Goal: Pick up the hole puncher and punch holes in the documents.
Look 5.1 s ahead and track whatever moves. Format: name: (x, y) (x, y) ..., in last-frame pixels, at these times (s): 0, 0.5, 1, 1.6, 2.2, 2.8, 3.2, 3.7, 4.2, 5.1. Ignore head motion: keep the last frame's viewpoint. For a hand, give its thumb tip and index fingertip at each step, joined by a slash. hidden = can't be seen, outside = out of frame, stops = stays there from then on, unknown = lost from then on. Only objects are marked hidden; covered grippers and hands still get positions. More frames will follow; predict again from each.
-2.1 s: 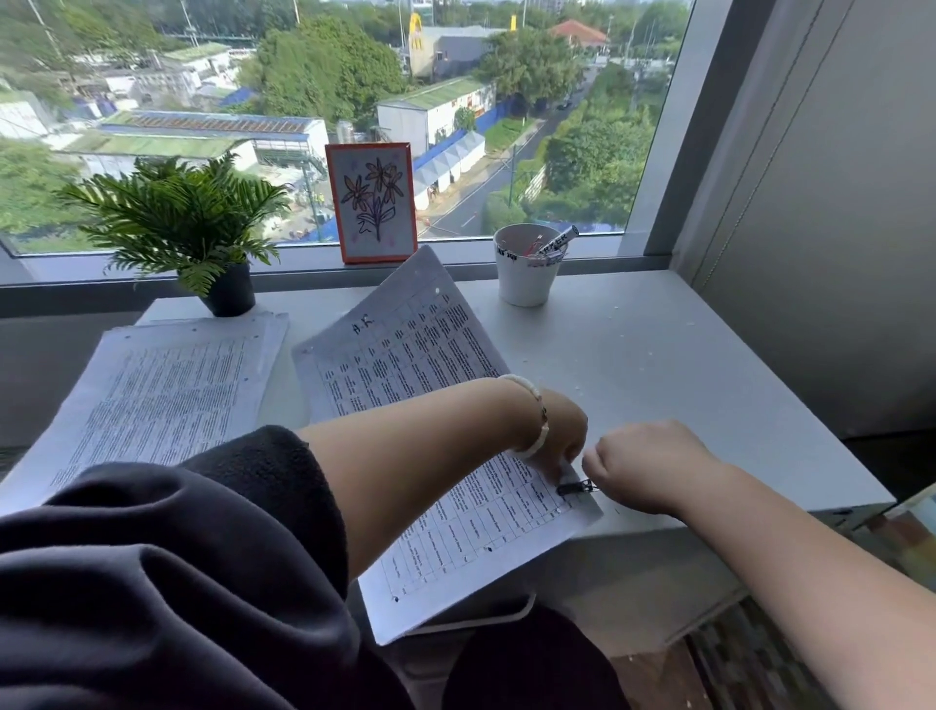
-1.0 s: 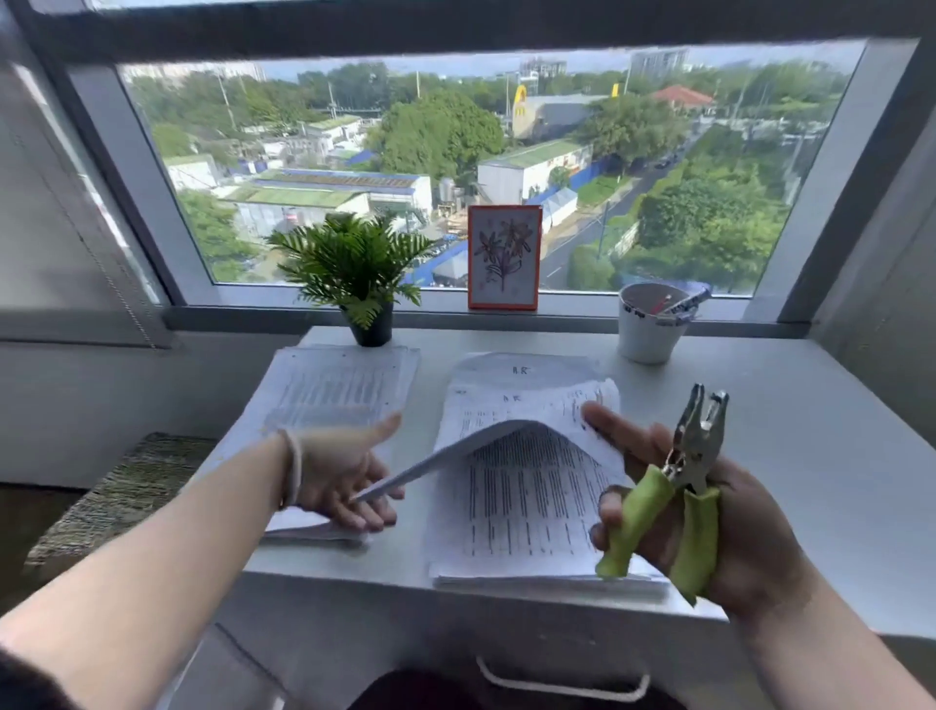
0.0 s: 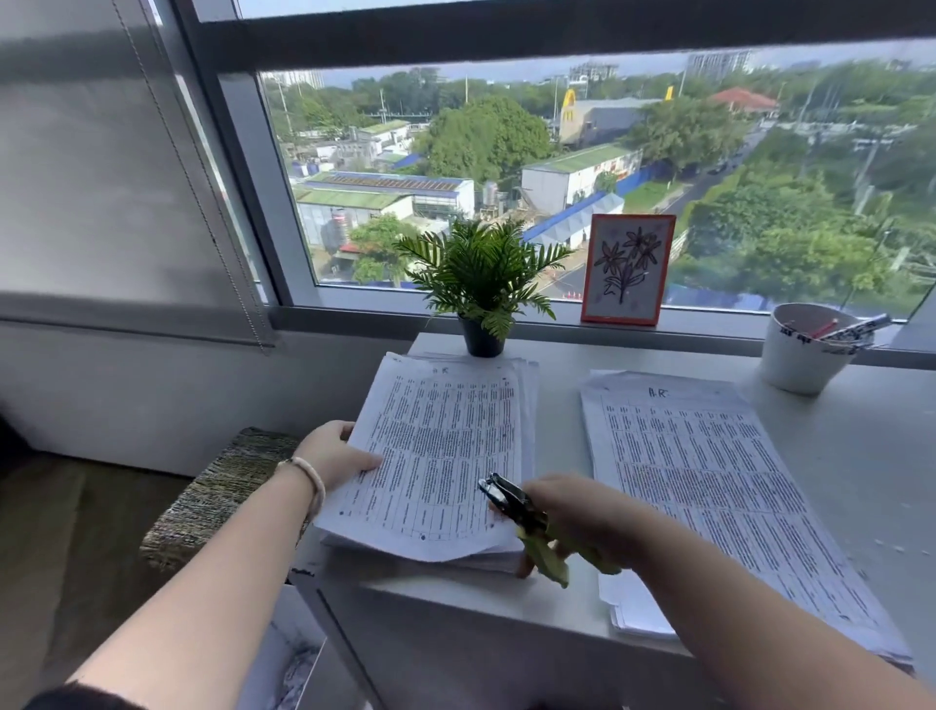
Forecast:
green-handled hole puncher: (532, 524) (561, 476) (830, 443) (822, 498) (876, 484) (922, 410) (882, 412) (928, 454) (928, 425) (859, 436)
printed sheets marked A.R.: (436, 454) (459, 449) (505, 440) stops
printed sheets marked A.R.: (709, 483) (709, 483) (709, 483) (709, 483) (707, 466) (839, 310) (788, 321) (793, 394) (823, 338) (783, 517)
left hand: (382, 462)/(373, 442) (404, 448)/(361, 420) (583, 468)/(560, 439) (631, 478)/(608, 426) (631, 472)/(602, 462) (741, 336)/(727, 330) (696, 361)/(689, 355) (708, 316)/(679, 310) (716, 324)/(704, 311) (696, 464)/(684, 464)
right hand: (521, 507)/(511, 530) (540, 459)/(544, 481) (851, 379)/(783, 427) (830, 424)/(769, 460) (880, 413)/(802, 461) (934, 330)/(836, 366) (895, 339)/(805, 376) (912, 386)/(818, 436) (927, 352)/(834, 402) (880, 402)/(885, 448)

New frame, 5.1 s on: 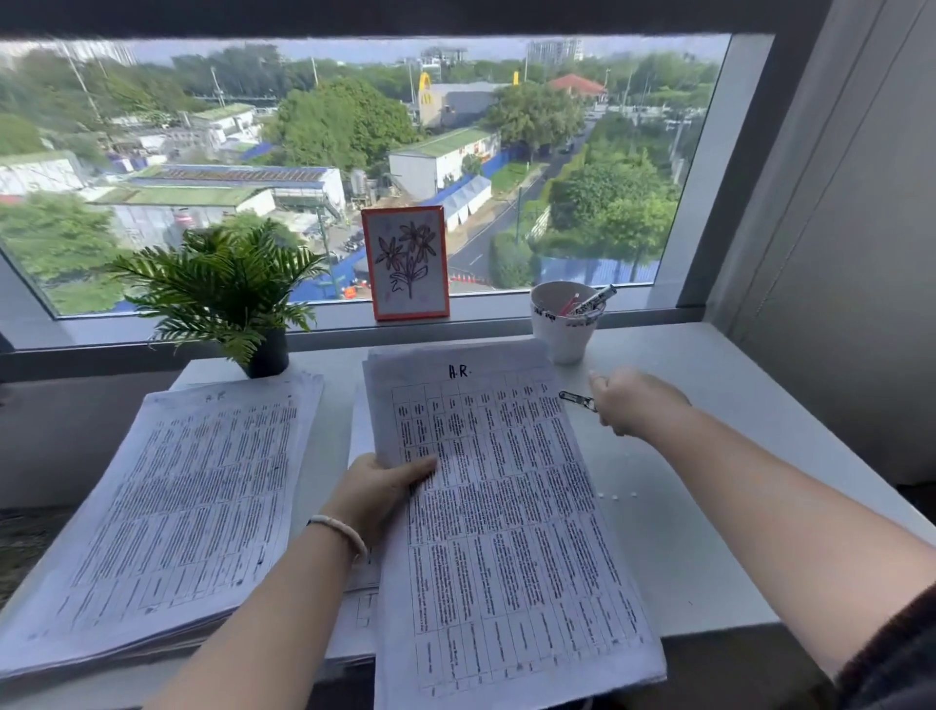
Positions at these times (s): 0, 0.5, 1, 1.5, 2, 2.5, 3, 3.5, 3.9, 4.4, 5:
green-handled hole puncher: (586, 403) (588, 395) (587, 399) (588, 411) (589, 422) (586, 430) (581, 429) (577, 446) (587, 484) (591, 489) (590, 508)
printed sheets marked A.R.: (497, 505) (498, 515) (496, 519) (494, 523) (493, 524) (495, 539) (498, 552) (492, 561) (476, 532) (483, 531) (494, 568)
left hand: (439, 465)/(437, 464) (438, 470)/(436, 468) (438, 470)/(437, 463) (440, 475)/(438, 466) (438, 475)/(438, 465) (448, 485)/(443, 474) (519, 420)/(518, 343) (555, 424)/(537, 405) (530, 391)/(521, 372) (538, 411)/(565, 341) (557, 500)/(549, 462)
right hand: (595, 370)/(607, 409) (591, 368)/(601, 419) (595, 377)/(603, 425) (582, 377)/(588, 428) (588, 394)/(590, 441) (608, 424)/(605, 458) (598, 395)/(609, 423) (588, 416)/(594, 443) (593, 457)/(611, 503) (599, 454)/(613, 490) (594, 465)/(606, 487)

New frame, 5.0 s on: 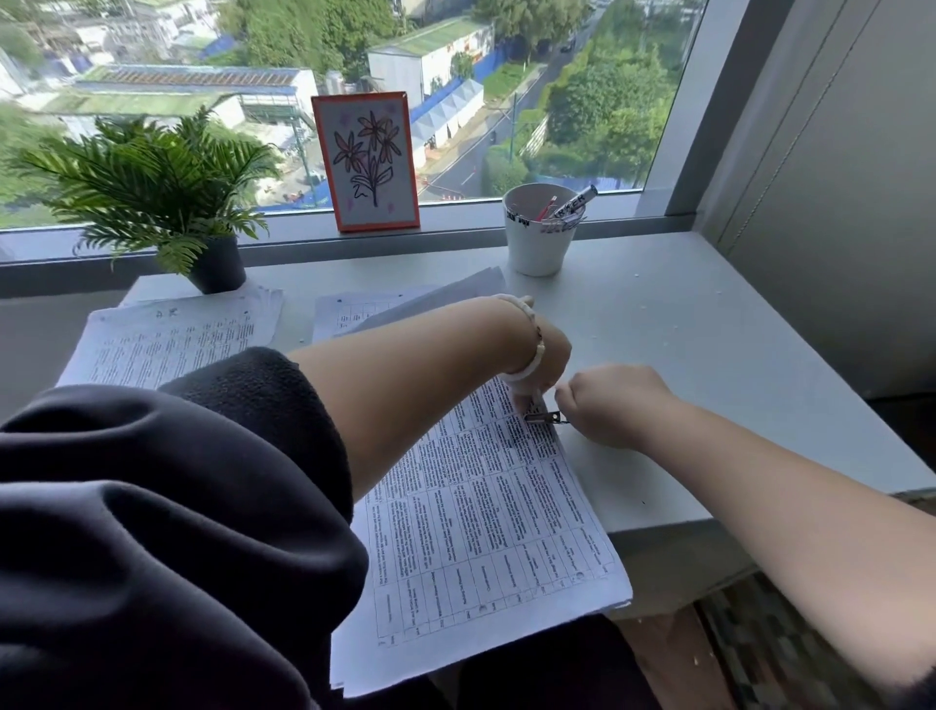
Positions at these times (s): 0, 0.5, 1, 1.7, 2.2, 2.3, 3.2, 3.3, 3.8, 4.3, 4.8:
green-handled hole puncher: (554, 417) (563, 416) (600, 478) (596, 487) (608, 487) (608, 481) (688, 395) (654, 402) (604, 412) (370, 385) (259, 468)
printed sheets marked A.R.: (461, 476) (471, 470) (445, 439) (449, 457) (458, 457) (462, 458) (447, 411) (452, 409) (457, 366) (151, 383) (82, 438)
left hand: (523, 411)/(518, 375) (533, 388)/(532, 372) (511, 375)/(506, 358) (572, 450)/(576, 426) (588, 472)/(584, 448) (590, 469)/(584, 444) (566, 424)/(558, 397) (575, 415)/(571, 389) (358, 332)/(326, 365) (165, 402)/(212, 378) (52, 466)/(54, 459)
right hand: (560, 375)/(572, 397) (579, 388)/(589, 420) (604, 449)/(626, 496) (595, 433)/(619, 464) (603, 431)/(622, 457) (610, 425)/(626, 451) (647, 350)/(628, 402) (602, 404)/(598, 414) (546, 376)/(515, 350) (291, 348)/(256, 343) (205, 486)/(224, 479)

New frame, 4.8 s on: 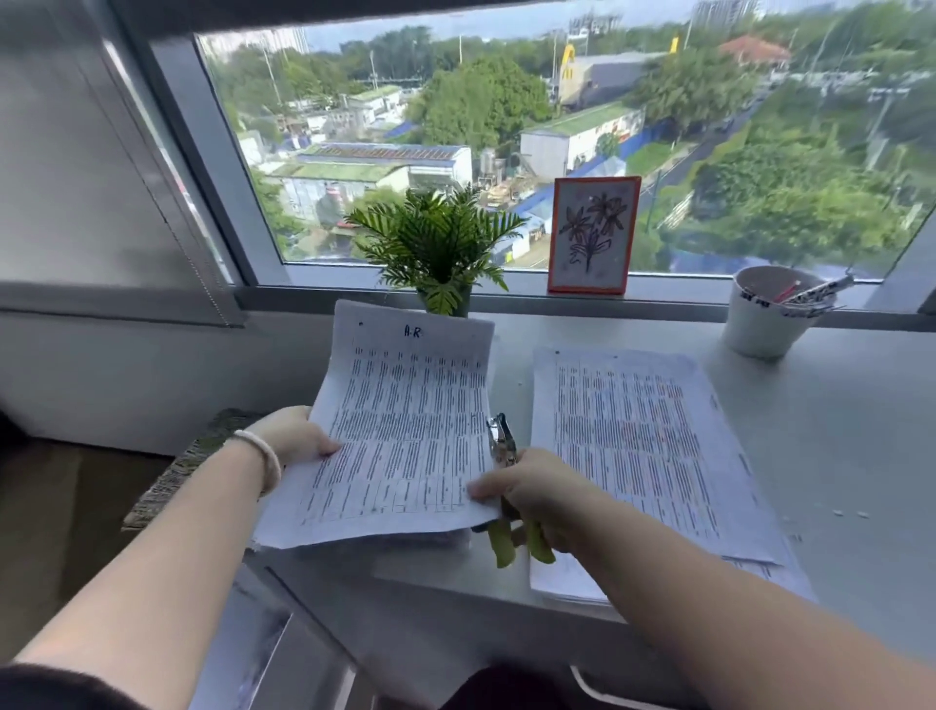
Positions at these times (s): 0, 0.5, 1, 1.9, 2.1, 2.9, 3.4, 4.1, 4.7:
green-handled hole puncher: (510, 490) (509, 487) (562, 420) (705, 450) (714, 451) (901, 455) (852, 412) (810, 412) (814, 405)
printed sheets marked A.R.: (395, 432) (398, 425) (424, 423) stops
uneven bunch of printed sheets: (636, 439) (636, 439) (636, 439) (665, 442) (665, 447) (833, 419) (762, 457) (746, 470) (729, 472)
left hand: (344, 447)/(341, 442) (350, 426)/(343, 414) (402, 394)/(384, 351) (588, 429)/(553, 380) (597, 440)/(577, 450) (725, 380)/(721, 374) (633, 413)/(633, 411) (641, 426)/(637, 424) (628, 440)/(621, 435)
right hand: (470, 495)/(477, 493) (459, 483)/(476, 484) (522, 407)/(527, 414) (685, 458)/(725, 451) (690, 463)/(726, 456) (833, 438)/(834, 448) (807, 402)/(858, 463) (783, 337)/(764, 403) (840, 372)/(847, 425)

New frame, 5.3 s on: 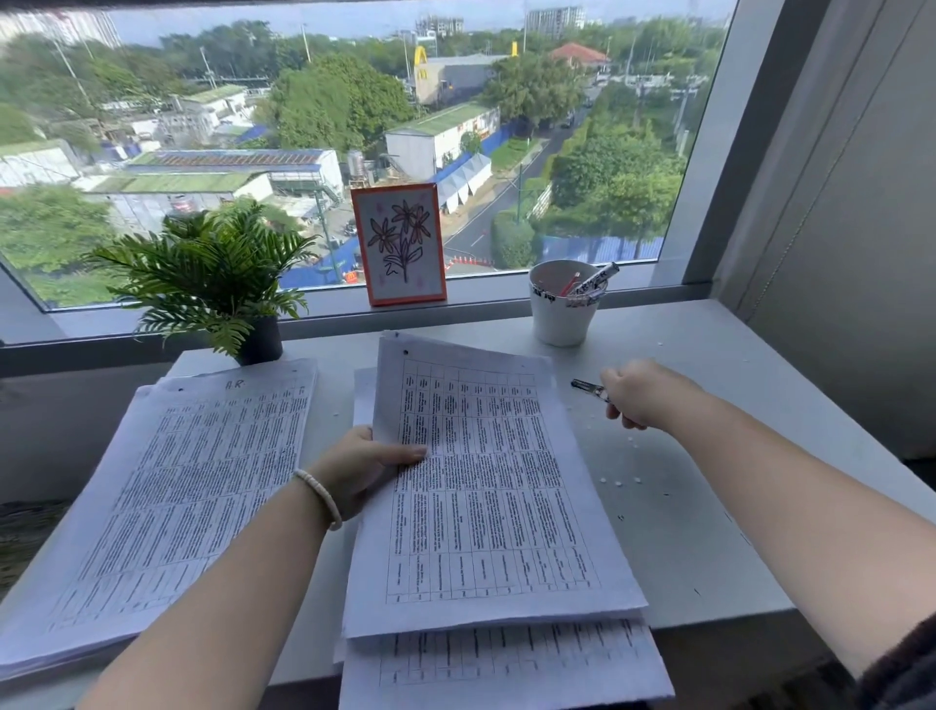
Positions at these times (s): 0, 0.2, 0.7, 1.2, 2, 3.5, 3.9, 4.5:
green-handled hole puncher: (598, 391) (587, 392) (596, 391) (577, 398) (585, 416) (594, 468) (592, 476) (592, 462)
uneven bunch of printed sheets: (480, 490) (491, 494) (490, 497) (478, 512) (516, 538) (500, 532) (507, 533) (519, 536)
left hand: (426, 459)/(433, 451) (435, 458)/(443, 449) (433, 464)/(443, 452) (436, 400)/(389, 347) (558, 394)/(539, 388) (561, 452)/(564, 433) unknown
right hand: (612, 374)/(614, 416) (617, 370)/(607, 393) (604, 376)/(606, 426) (592, 379)/(594, 425) (598, 385)/(611, 420) (593, 427)/(608, 453) (598, 436)/(606, 461) (599, 424)/(623, 460)

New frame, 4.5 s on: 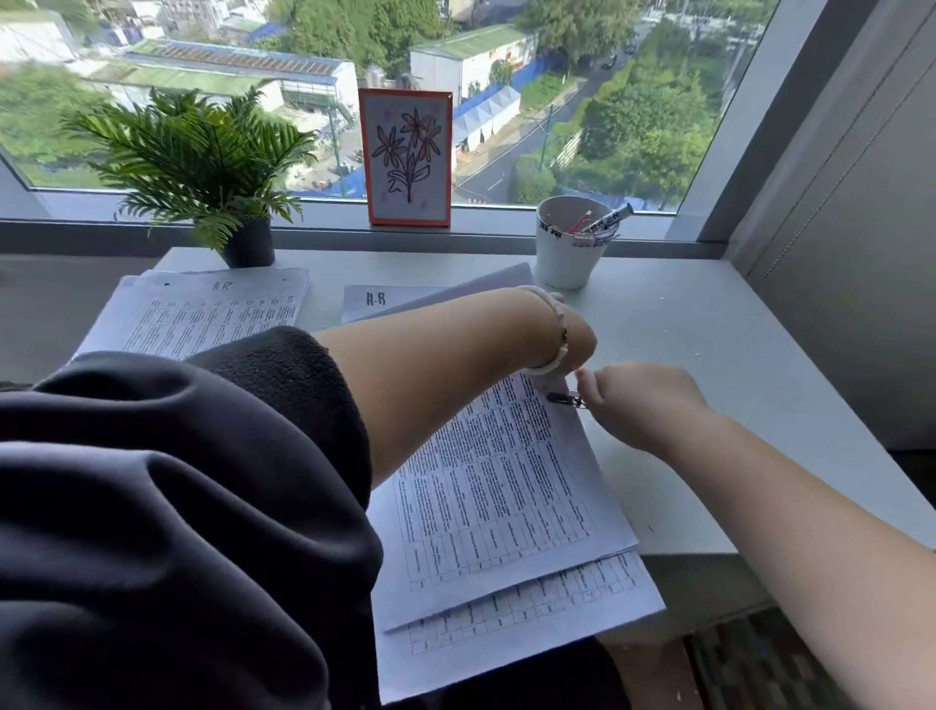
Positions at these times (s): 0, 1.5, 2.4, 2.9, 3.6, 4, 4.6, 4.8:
green-handled hole puncher: (572, 400) (597, 461) (608, 461) (634, 456) (336, 417) (281, 448) (246, 401) (252, 401)
uneven bunch of printed sheets: (490, 461) (468, 446) (451, 448) (468, 462) (173, 393) (107, 413) (153, 377) (156, 374)
left hand: (522, 376)/(520, 360) (579, 449)/(565, 432) (569, 435)/(548, 422) (577, 436)/(581, 419) unknown
right hand: (585, 363)/(602, 401) (601, 418)/(634, 457) (585, 431)/(636, 486) (571, 479)/(569, 470) (254, 392)/(244, 390) (201, 479)/(212, 474) (228, 422)/(234, 430) (245, 419)/(254, 433)

